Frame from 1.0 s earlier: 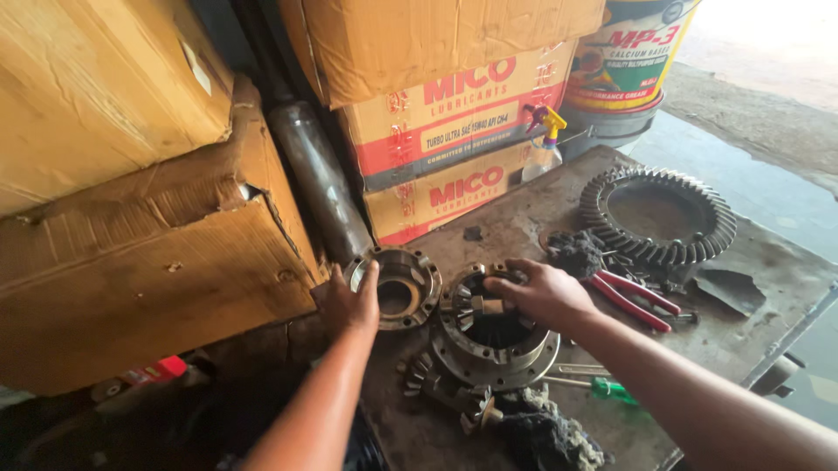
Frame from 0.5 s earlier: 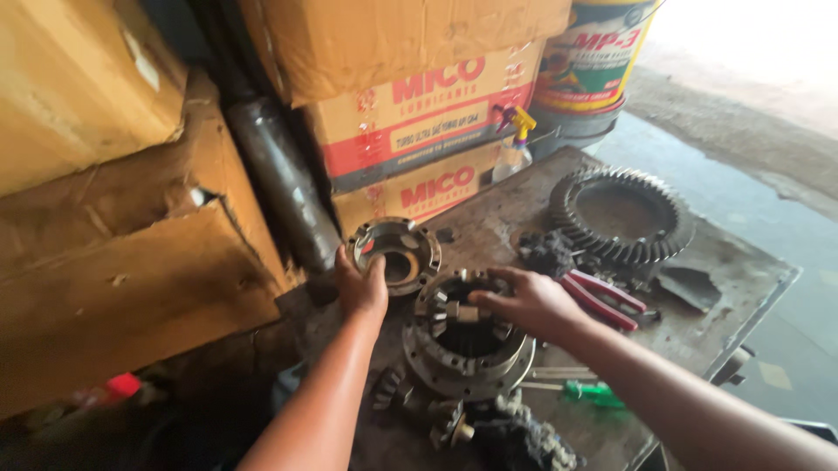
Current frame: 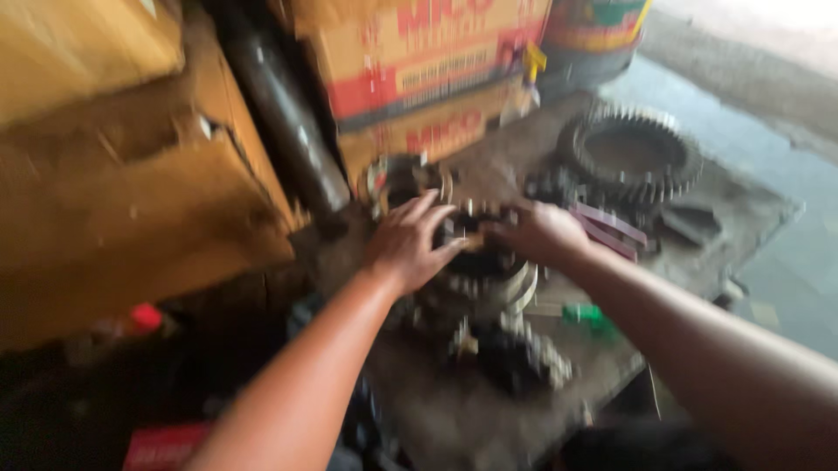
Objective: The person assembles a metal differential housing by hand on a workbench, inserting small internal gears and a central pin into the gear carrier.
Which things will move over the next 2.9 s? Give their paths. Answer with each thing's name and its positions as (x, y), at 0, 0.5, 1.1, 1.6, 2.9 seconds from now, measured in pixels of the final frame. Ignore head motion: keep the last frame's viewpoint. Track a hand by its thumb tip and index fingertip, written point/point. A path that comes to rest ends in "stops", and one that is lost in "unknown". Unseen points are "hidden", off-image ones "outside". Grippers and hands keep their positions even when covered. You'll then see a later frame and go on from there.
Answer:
left hand: (459, 239)/(442, 201) (467, 246)/(465, 220) (470, 248)/(464, 222) (473, 251)/(464, 237) (464, 236)/(453, 222)

